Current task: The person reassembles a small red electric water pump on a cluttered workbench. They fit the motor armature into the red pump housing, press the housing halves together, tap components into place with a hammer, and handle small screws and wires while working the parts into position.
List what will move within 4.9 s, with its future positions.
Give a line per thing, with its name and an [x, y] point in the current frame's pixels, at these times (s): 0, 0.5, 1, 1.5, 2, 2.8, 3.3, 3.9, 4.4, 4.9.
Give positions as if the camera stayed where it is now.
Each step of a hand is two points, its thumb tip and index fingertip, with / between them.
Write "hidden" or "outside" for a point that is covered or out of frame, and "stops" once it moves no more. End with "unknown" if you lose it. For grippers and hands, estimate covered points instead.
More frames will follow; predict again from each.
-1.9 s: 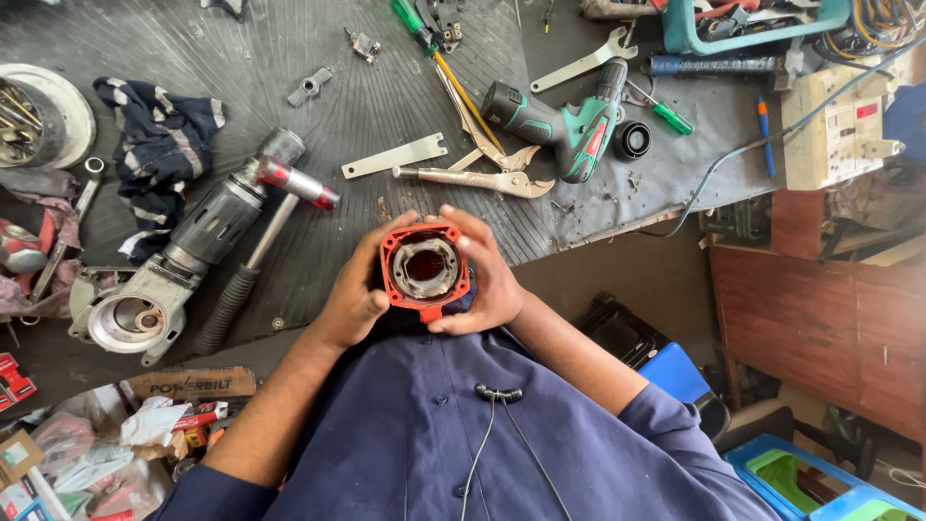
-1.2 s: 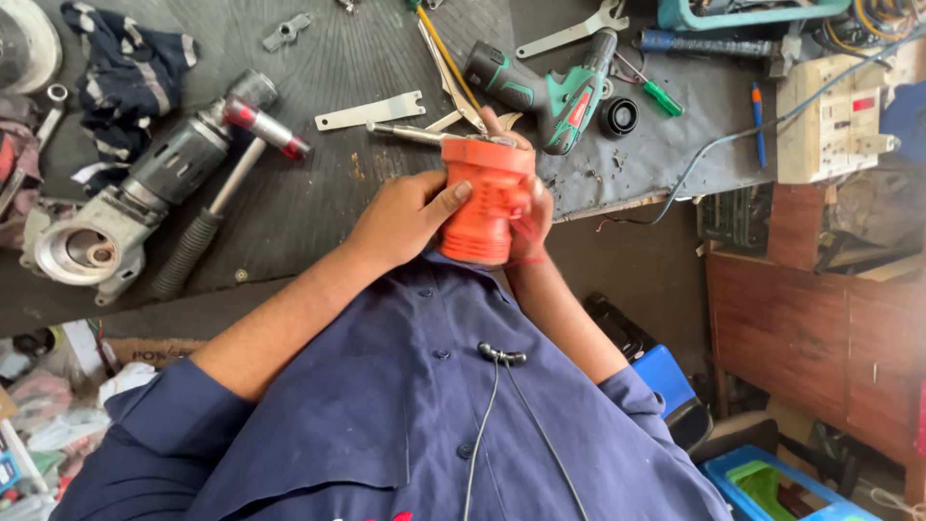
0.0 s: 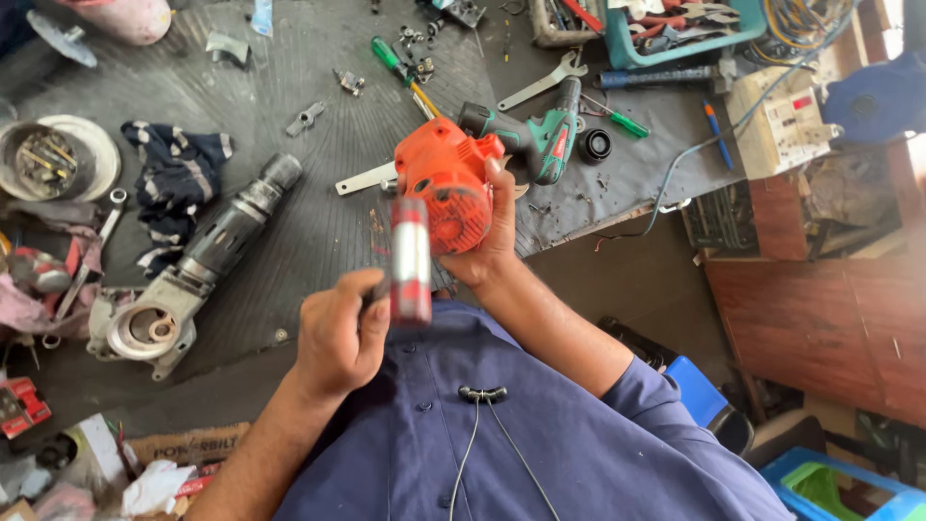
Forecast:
red motor housing: [446, 185] [447, 203] [450, 205] [452, 209] [422, 223] [429, 231] [429, 215] [433, 208] [443, 175] [445, 170]
red-tipped mallet: [409, 262] [385, 393] [353, 372] [367, 334] [341, 183] [328, 198] [364, 191] [372, 198] [395, 363] [416, 284]
left hand: [387, 297]/[381, 282] [380, 363]/[376, 345] [376, 345]/[370, 336] [369, 360]/[364, 341] [381, 290]/[360, 244] [410, 305]/[364, 229] [430, 290]/[366, 231] [393, 271]/[363, 239] [396, 356]/[400, 343] [394, 322]/[402, 316]
right hand: [497, 156]/[429, 140] [483, 189]/[428, 173] [483, 190]/[429, 166] [484, 198]/[433, 168] [488, 233]/[475, 168] [488, 197]/[445, 177] [477, 237]/[465, 158] [481, 182]/[437, 151] [503, 145]/[442, 128] [510, 141]/[454, 122]

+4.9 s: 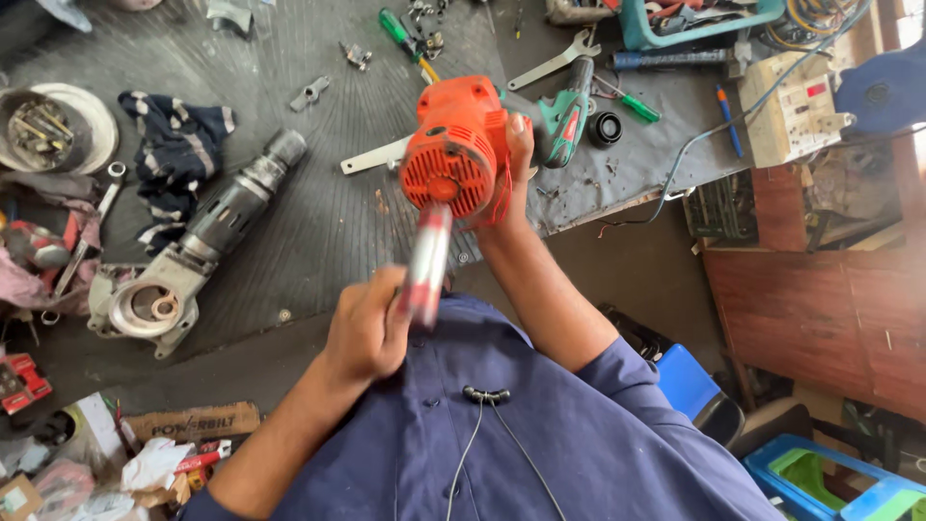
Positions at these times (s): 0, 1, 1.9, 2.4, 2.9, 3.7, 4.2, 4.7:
red motor housing: [456, 149] [465, 153] [475, 156] [485, 162] [486, 181] [496, 222] [505, 169] [485, 144]
red-tipped mallet: [427, 265] [374, 409] [430, 248] [380, 385] [390, 233] [329, 134] [428, 165] [391, 206]
left hand: [405, 303]/[412, 297] [411, 310]/[404, 308] [420, 288]/[410, 293] [415, 292]/[410, 287] [386, 275]/[382, 290] [355, 266]/[347, 270] [407, 279]/[407, 271] [377, 294]/[368, 265]
right hand: [525, 120]/[466, 99] [530, 126]/[464, 109] [553, 128]/[480, 109] [549, 133]/[486, 114] [530, 151]/[507, 130] [536, 191]/[513, 176] [576, 140]/[504, 113] [557, 109]/[482, 84]

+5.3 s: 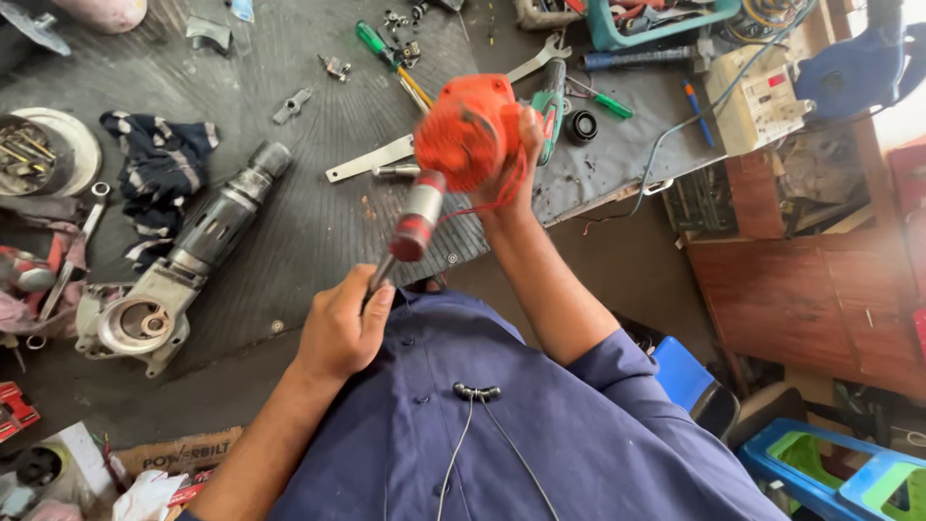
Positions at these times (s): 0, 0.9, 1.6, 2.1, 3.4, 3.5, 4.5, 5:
red motor housing: [469, 133] [427, 221] [440, 226] [441, 204] [418, 203] stops
red-tipped mallet: [418, 216] [332, 191] stops
round tin of screws: [25, 156] [25, 156] [25, 156] [25, 156] [25, 156] [0, 140] [342, 100] [345, 100]
left hand: [388, 288]/[383, 284] [313, 280]/[292, 259] [447, 264]/[390, 176] [455, 248]/[404, 169] [139, 152]/[130, 150] [44, 130]/[27, 126] [317, 121]/[331, 119] [357, 109]/[349, 102]
right hand: [539, 107]/[500, 88] [455, 260]/[464, 200] [477, 282]/[473, 274] [482, 234]/[488, 172] [443, 223]/[448, 157] [446, 213]/[450, 149] [421, 127]/[422, 102] [367, 92]/[353, 82]

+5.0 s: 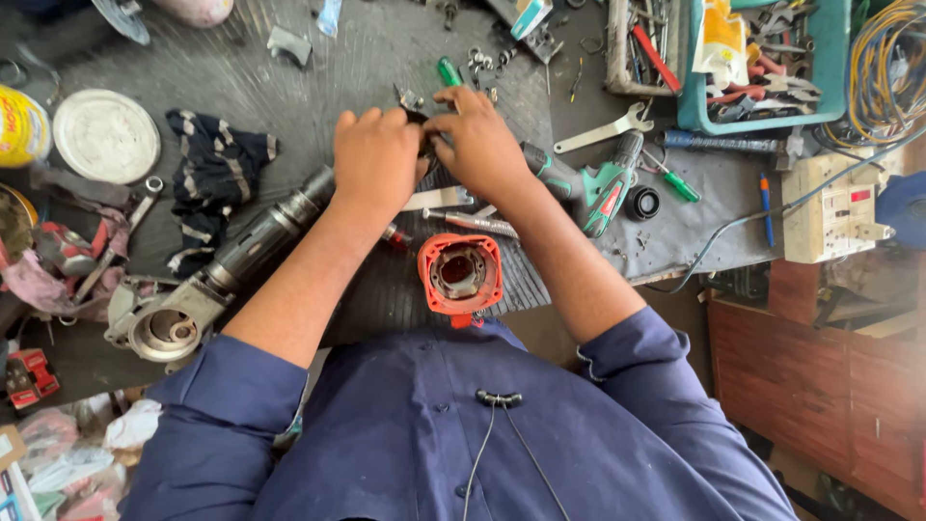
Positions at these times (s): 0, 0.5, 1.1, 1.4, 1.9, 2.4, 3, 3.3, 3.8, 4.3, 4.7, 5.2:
long metal screw: hidden hidden [412, 266] [446, 291] hidden hidden hidden hidden hidden [450, 295] stops
long brass-colored screw: hidden hidden [442, 124] [505, 218] [445, 161] hidden hidden hidden hidden hidden hidden hidden
long metal screw: hidden hidden hidden hidden hidden hidden hidden [447, 163] [551, 229] [548, 236] [490, 270] [496, 271]
left hand: [420, 155]/[414, 147] [404, 141]/[402, 142] [413, 268]/[405, 239] [438, 286]/[431, 275] [445, 291]/[445, 283] [438, 296]/[438, 285] [441, 297]/[442, 287] [432, 296]/[432, 288] [446, 292]/[443, 285] [449, 293]/[438, 283] [450, 301]/[444, 285] [450, 317]/[440, 296]
right hand: [435, 141]/[423, 127] [433, 150]/[430, 138] [459, 154]/[470, 148] [511, 226]/[522, 223] [463, 184]/[472, 179] [434, 141]/[434, 135] [435, 147]/[435, 141] [472, 168]/[483, 168] [569, 237]/[555, 217] [545, 246]/[537, 197] [514, 270]/[499, 257] [527, 266]/[515, 261]

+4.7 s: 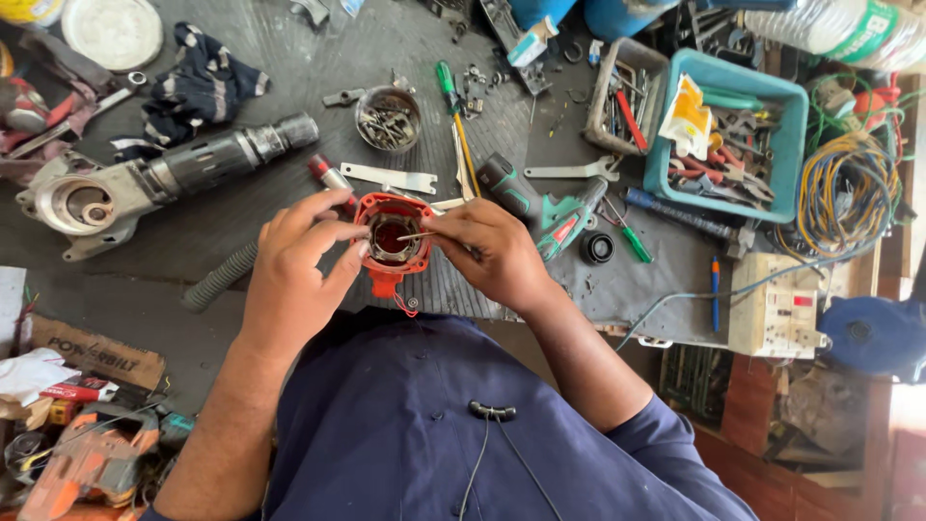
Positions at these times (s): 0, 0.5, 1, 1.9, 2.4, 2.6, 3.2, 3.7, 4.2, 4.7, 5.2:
red-tipped mallet: [333, 179] [333, 179] [333, 179] [333, 179] [326, 190] [332, 194] [375, 127] [651, 280] [782, 184] [771, 180] [771, 180]
left hand: [365, 249]/[362, 229] [361, 268]/[356, 242] [349, 274]/[355, 244] [257, 277]/[275, 249] [259, 264]/[277, 255] [255, 255]/[275, 248] [291, 214]/[287, 192] [518, 308]/[548, 270] [419, 325]/[431, 311] [380, 361]/[352, 354] [322, 306]/[286, 311]
right hand: [440, 246]/[426, 223] [452, 243]/[442, 235] [405, 251]/[415, 240] [369, 296]/[427, 261] [435, 293]/[438, 325] [426, 295]/[435, 323] [476, 312]/[490, 333] [577, 268]/[594, 263] [797, 157]/[782, 154] [478, 232]/[484, 239] [520, 236]/[518, 244]

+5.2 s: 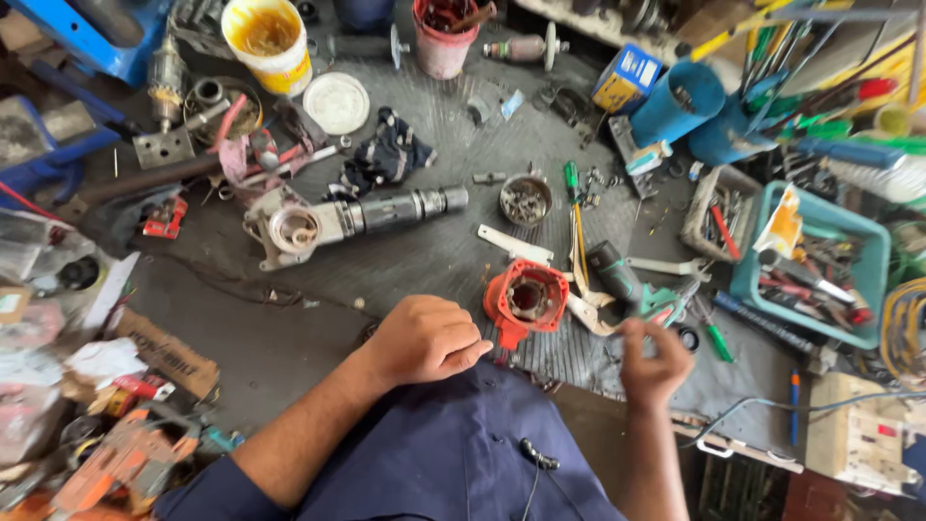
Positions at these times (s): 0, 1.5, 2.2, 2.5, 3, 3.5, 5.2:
red motor housing: [527, 298] [526, 308] [525, 305] [516, 312] [512, 313] [527, 304] [520, 306]
left hand: [485, 349]/[456, 348] [515, 295]/[510, 292] [505, 307]/[521, 274] [493, 308]/[512, 275] [491, 306]/[504, 279] [514, 302]/[511, 283] [450, 291]/[454, 273]
right hand: [633, 320]/[629, 327] [544, 318]/[553, 306] [514, 340]/[547, 298] [506, 349]/[532, 307] [504, 350]/[530, 310] [540, 319]/[552, 301] [822, 155]/[891, 125]

